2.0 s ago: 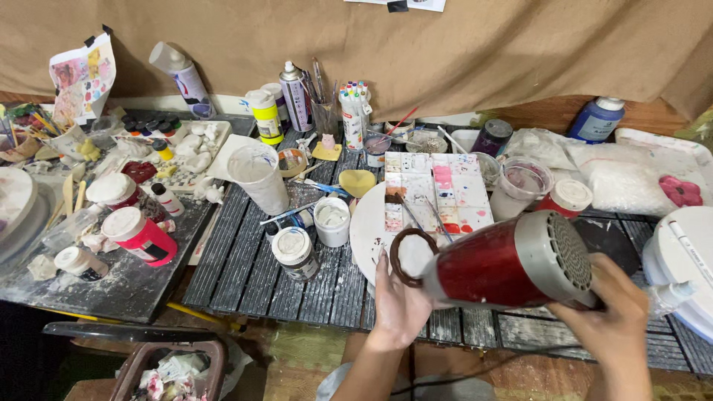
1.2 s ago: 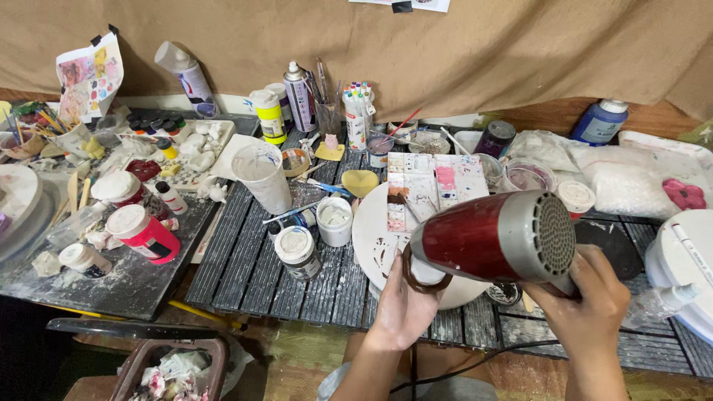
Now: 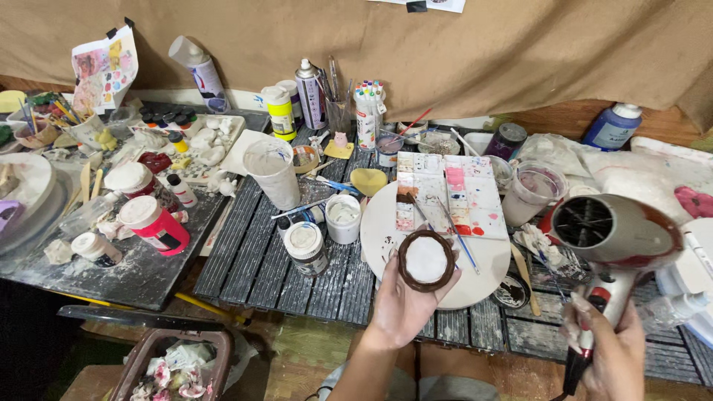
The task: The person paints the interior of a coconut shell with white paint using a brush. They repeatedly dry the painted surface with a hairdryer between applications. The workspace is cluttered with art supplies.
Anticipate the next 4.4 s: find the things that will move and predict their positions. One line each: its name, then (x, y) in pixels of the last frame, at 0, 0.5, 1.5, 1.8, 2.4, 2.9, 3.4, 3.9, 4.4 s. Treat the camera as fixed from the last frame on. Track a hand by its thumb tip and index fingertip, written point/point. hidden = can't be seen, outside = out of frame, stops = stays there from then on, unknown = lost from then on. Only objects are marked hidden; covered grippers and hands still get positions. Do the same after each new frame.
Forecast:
red and silver hairdryer: (616, 239) (609, 261) (512, 239) (587, 235) (562, 265) (561, 222) (538, 224) (502, 239) (517, 238)
brown coconut shell with white interior: (426, 260) (437, 268) (433, 265) (419, 251) (432, 255) (434, 249) (428, 254) (436, 263) (440, 263)
left hand: (394, 252)/(426, 232) (400, 253)/(436, 229) (403, 259)/(425, 233) (438, 272)/(385, 225) (454, 280)/(408, 226) (451, 273)/(400, 215) (398, 245)/(427, 229) (405, 252)/(434, 233) (412, 257)/(437, 238)
right hand: (578, 304)/(587, 295) (564, 321)/(601, 290) (534, 285)/(569, 267) (558, 279)/(585, 284) (575, 300)/(615, 284) (565, 276)/(599, 271) (550, 270)/(583, 279) (527, 278)/(563, 264) (538, 276)/(573, 267)

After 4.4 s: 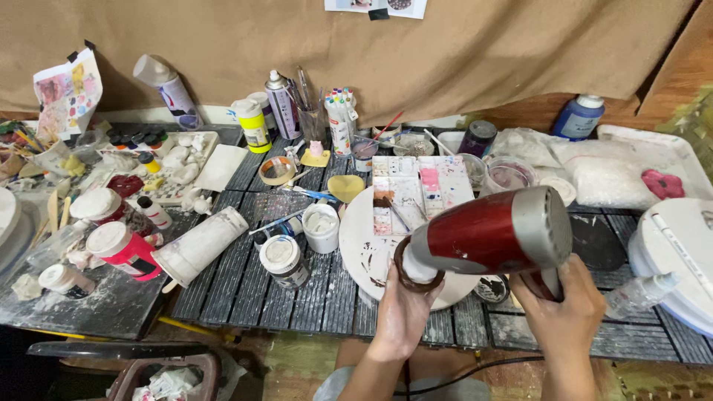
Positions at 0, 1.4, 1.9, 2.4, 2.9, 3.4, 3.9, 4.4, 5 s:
red and silver hairdryer: (490, 234) (479, 259) (480, 256) (489, 255) (477, 253) (480, 249) (523, 214) (279, 211) (194, 258)
brown coconut shell with white interior: (419, 265) (409, 274) (408, 272) (410, 273) (410, 272) (411, 276) (366, 274) (186, 306) (189, 308)
left hand: (390, 261)/(414, 240) (385, 269)/(404, 244) (381, 271)/(400, 245) (383, 272)/(404, 247) (385, 274)/(402, 247) (383, 277)/(403, 250) (331, 275)/(356, 241) (137, 334)/(176, 273) (137, 335)/(171, 278)
right hand: (513, 270)/(545, 259) (497, 299)/(528, 277) (493, 294)/(523, 278) (503, 292)/(534, 275) (500, 296)/(531, 282) (505, 290)/(532, 278) (506, 280)/(514, 267) (310, 286)/(333, 231) (224, 307)/(233, 266)

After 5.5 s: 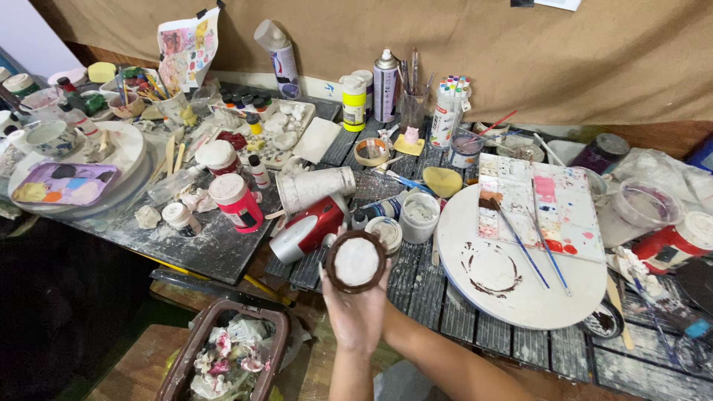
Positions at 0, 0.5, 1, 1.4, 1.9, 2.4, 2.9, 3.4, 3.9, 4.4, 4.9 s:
brown coconut shell with white interior: (356, 262) (324, 238) (307, 237) (338, 224) (361, 221) (454, 227) (487, 208) (453, 189) (449, 192) (448, 190) (446, 211)
tall white-stained plastic cup: (315, 188) (316, 185) (303, 182) (388, 120) (424, 139) (425, 130) stops
blue-handled paintbrush with brown tip: (520, 244) (520, 244) (520, 244) (520, 244) (520, 244) (520, 244) (520, 244) (523, 244) (539, 213) (549, 219) (563, 223)
left hand: (319, 268)/(345, 234) (290, 247)/(311, 215) (276, 249)/(292, 219) (308, 231)/(330, 205) (329, 226)/(351, 199) (419, 222)/(449, 198) (459, 196)/(488, 181) (431, 189)/(445, 171) (426, 189)/(444, 173) (424, 188)/(443, 173) (422, 207)/(443, 194)
right hand: (330, 295)/(323, 277) (354, 192)/(345, 173) (320, 201)/(306, 169) (392, 141)/(397, 100) (417, 157)/(433, 123) (484, 170)/(479, 145) (599, 292)/(604, 272) (528, 304)/(536, 280) (551, 261)/(558, 236) (562, 244)/(558, 240) (583, 242)/(570, 245)

